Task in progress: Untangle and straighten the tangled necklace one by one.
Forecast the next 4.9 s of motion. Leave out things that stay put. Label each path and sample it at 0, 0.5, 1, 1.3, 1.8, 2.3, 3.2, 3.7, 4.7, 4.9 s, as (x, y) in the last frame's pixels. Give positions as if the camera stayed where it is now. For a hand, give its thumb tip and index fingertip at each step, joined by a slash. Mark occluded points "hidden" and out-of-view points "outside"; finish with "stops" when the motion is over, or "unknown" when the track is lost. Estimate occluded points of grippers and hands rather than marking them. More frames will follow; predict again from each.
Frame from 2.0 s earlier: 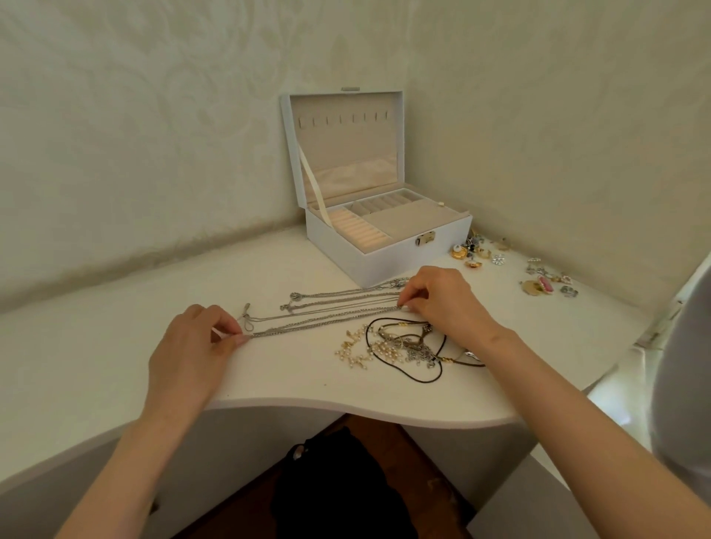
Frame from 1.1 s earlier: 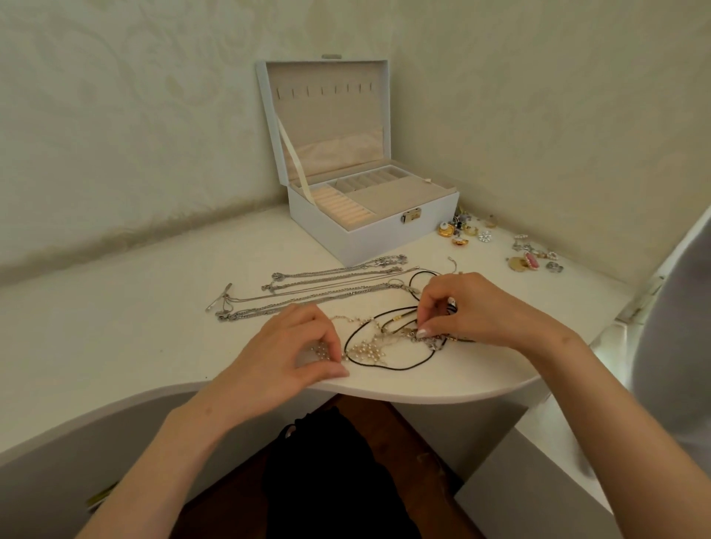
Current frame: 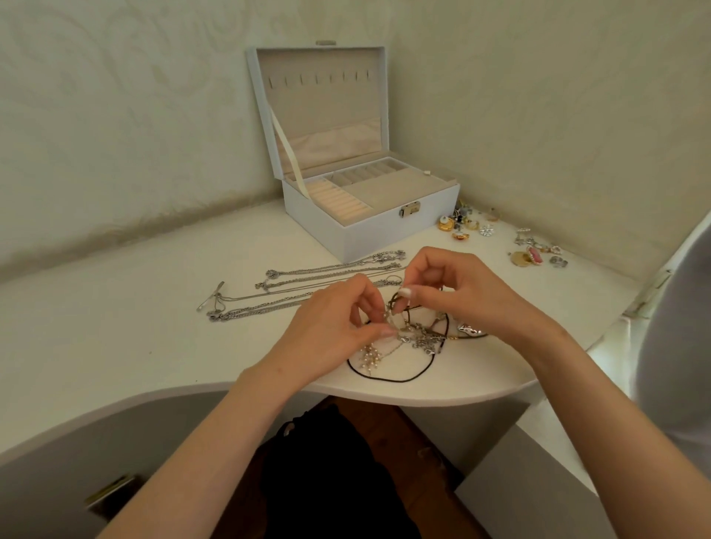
gold necklace with small pearl beads: (375, 347) (370, 330) (369, 327) (369, 326) (371, 329) (369, 343) (361, 320) (370, 329) (362, 338) (365, 339)
brown cord necklace with gold clasp: (404, 311) (403, 313) (406, 318) (403, 327) (396, 323) (404, 333) (395, 323) (394, 312) (399, 312) (401, 306)
black cord necklace with silver bow: (409, 346) (409, 346) (409, 346) (409, 346) (409, 346) (409, 346) (409, 346) (410, 333) (419, 326) (421, 325)
left hand: (403, 331)/(387, 312) (379, 313)/(369, 313) (375, 320)/(361, 319) (375, 319)/(362, 319) (382, 315)/(379, 297) (370, 303)/(370, 295) (362, 315)/(365, 300) (381, 307)/(380, 313) (373, 307)/(369, 320) (404, 301)/(392, 283)
right hand: (398, 294)/(403, 293) (400, 304)/(396, 294) (406, 298)/(399, 295) (387, 315)/(389, 304) (386, 305)/(387, 297) (381, 314)/(388, 304) (394, 306)/(393, 309) (394, 262)/(389, 274) (422, 291)/(422, 270) (423, 278)/(427, 256)

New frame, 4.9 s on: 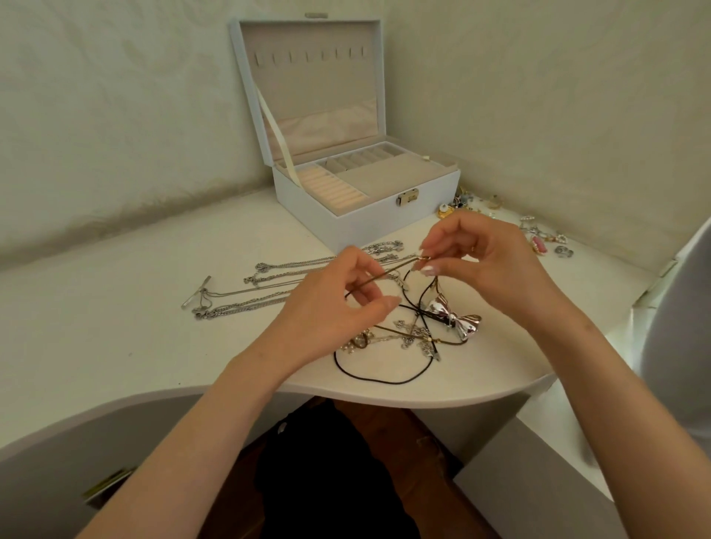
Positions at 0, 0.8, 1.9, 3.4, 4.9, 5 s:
gold necklace with small pearl beads: (360, 340) (360, 340) (367, 338) (379, 321) (377, 335) (378, 336)
brown cord necklace with gold clasp: (398, 302) (401, 317) (410, 323) (386, 297) (391, 289) (392, 290)
black cord necklace with silver bow: (419, 323) (417, 320) (431, 322) (411, 346) stops
left hand: (401, 297)/(388, 278) (373, 275)/(377, 276) (373, 322)/(375, 313) (359, 278)/(361, 286) (382, 294)/(382, 267) (384, 294)/(382, 267)
right hand: (420, 272)/(426, 249) (442, 313)/(429, 298) (454, 316)/(446, 311) (396, 304)/(404, 300) (380, 316)/(398, 284) (382, 313)/(392, 297)

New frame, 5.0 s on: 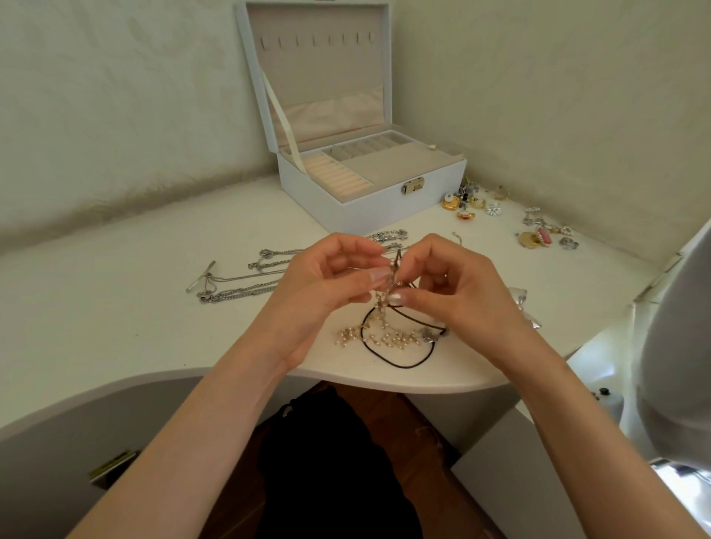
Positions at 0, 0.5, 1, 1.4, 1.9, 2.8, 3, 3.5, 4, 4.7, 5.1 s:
gold necklace with small pearl beads: (382, 320) (386, 322) (388, 318) (373, 297) (358, 323) (389, 305) (385, 304) (379, 307) (343, 309) (322, 315) (319, 316)
brown cord necklace with gold clasp: (397, 276) (394, 297) (414, 298) (418, 296) (416, 298) (399, 290) (399, 291) (393, 291) (396, 296) (375, 306) (370, 309)
left hand: (390, 279)/(387, 253) (384, 268)/(390, 252) (364, 344)/(347, 328) (316, 272)/(304, 269) (291, 320)/(300, 307) (389, 298)/(382, 299) (387, 283)/(376, 285) (361, 307)/(360, 296) (315, 288)/(310, 286) (334, 319)/(325, 299) (318, 318)/(307, 315)
right hand: (387, 299)/(397, 283) (384, 291)/(377, 286) (428, 234)/(390, 247) (434, 261)/(410, 246) (427, 282)/(403, 258) (383, 301)/(379, 244) (397, 336)/(377, 249) (430, 244)/(388, 235) (451, 236)/(445, 273) (352, 309)/(359, 304) (395, 276)/(402, 280)

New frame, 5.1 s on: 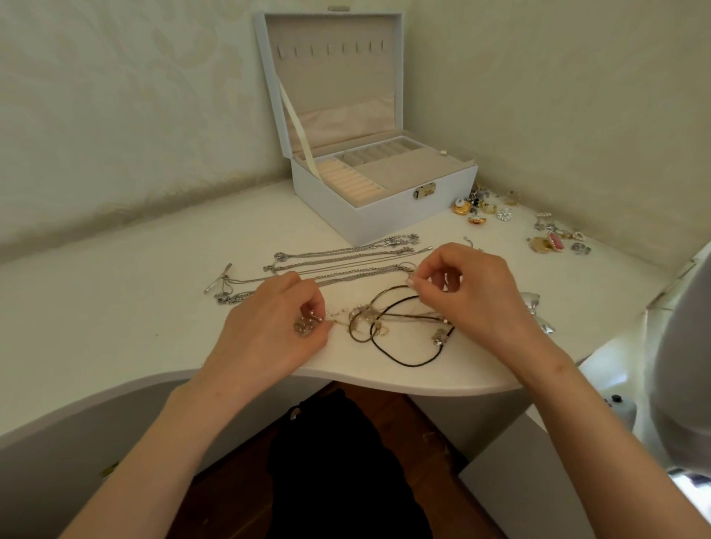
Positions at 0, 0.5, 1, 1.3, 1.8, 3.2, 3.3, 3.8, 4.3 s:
gold necklace with small pearl beads: (334, 318) (331, 319) (344, 318) (341, 301) (355, 293) (360, 290) (357, 292) (352, 302) (359, 304)
brown cord necklace with gold clasp: (384, 311) (374, 321) (375, 312) (367, 320) (366, 301) (392, 277) (393, 281) (400, 286) (395, 286)
black cord necklace with silver bow: (423, 328) (421, 326) (442, 338) (428, 335) stops
left hand: (332, 320)/(323, 317) (299, 320)/(314, 294) (340, 308)/(329, 307) (339, 285)/(332, 287) (336, 275)/(331, 277) (349, 265)/(347, 272) (346, 269)/(343, 276) (355, 311)/(359, 307) (363, 307)/(359, 305)
right hand: (409, 279)/(415, 284) (391, 302)/(394, 298) (372, 322)/(396, 323) (334, 327)/(337, 285) (372, 290)/(374, 286) (382, 267)/(382, 273) (385, 273)/(384, 276) (394, 277)/(390, 280) (386, 276)/(385, 279)

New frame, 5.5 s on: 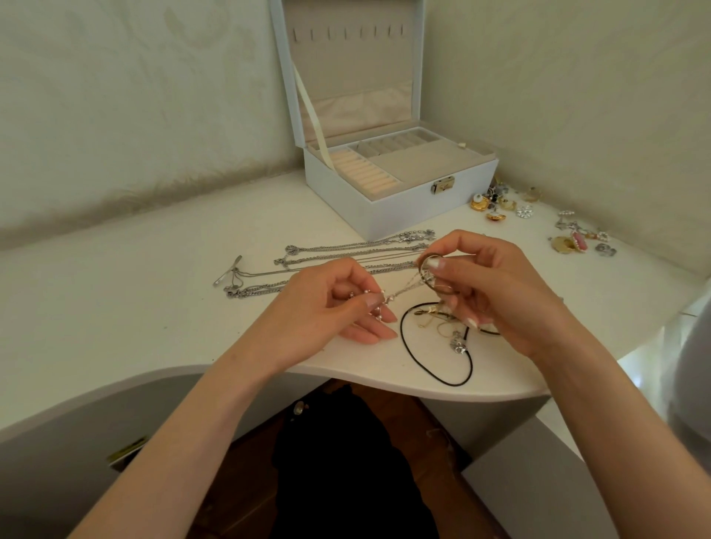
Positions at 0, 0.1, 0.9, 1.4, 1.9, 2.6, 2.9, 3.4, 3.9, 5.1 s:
gold necklace with small pearl beads: (380, 302) (380, 303) (382, 305) (386, 309) (382, 306) (384, 307) (389, 306) (388, 304) (385, 295) (372, 283)
brown cord necklace with gold clasp: (434, 279) (437, 281) (431, 303) (431, 308) (430, 310) (415, 311) (420, 308) (425, 313) (426, 315) (415, 348)
left hand: (376, 299)/(377, 304) (376, 298)/(377, 304) (385, 296)/(380, 301) (387, 304)/(393, 309) (380, 305)/(383, 308) (383, 305)/(384, 306) (385, 304)/(384, 305) (386, 302)/(382, 305) (383, 290)/(378, 292) (369, 285)/(371, 286)
right hand: (424, 264)/(420, 268) (430, 267)/(419, 267) (395, 292)/(397, 293) (404, 293)/(411, 297) (409, 286)/(419, 294) (394, 278)/(398, 285) (406, 262)/(410, 274) (411, 265)/(415, 278) (416, 270)/(422, 284) (400, 243)/(400, 243)

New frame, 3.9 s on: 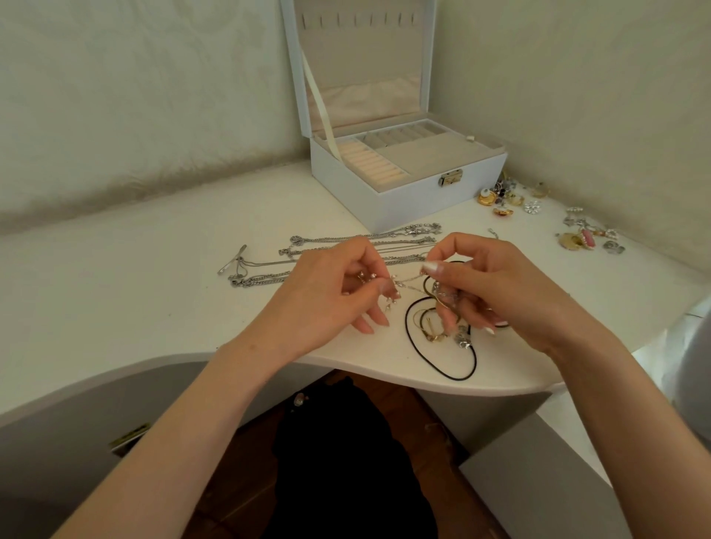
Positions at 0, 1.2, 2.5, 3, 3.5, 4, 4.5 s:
gold necklace with small pearl beads: (391, 287) (378, 275) (380, 272) (391, 278) (375, 283) (356, 266) (352, 246)
brown cord necklace with gold clasp: (433, 308) (422, 339) stops
left hand: (389, 282)/(384, 284) (375, 276)/(377, 277) (371, 271)/(371, 275) (387, 282)/(404, 273) (372, 272)/(377, 269) (351, 219)/(351, 220) (287, 224)/(289, 228)
right hand: (423, 262)/(428, 276) (407, 235)/(407, 234) (462, 248)/(460, 253) (403, 255)/(402, 259) (474, 223)/(481, 250) (379, 246)/(385, 254) (419, 234)/(424, 220)

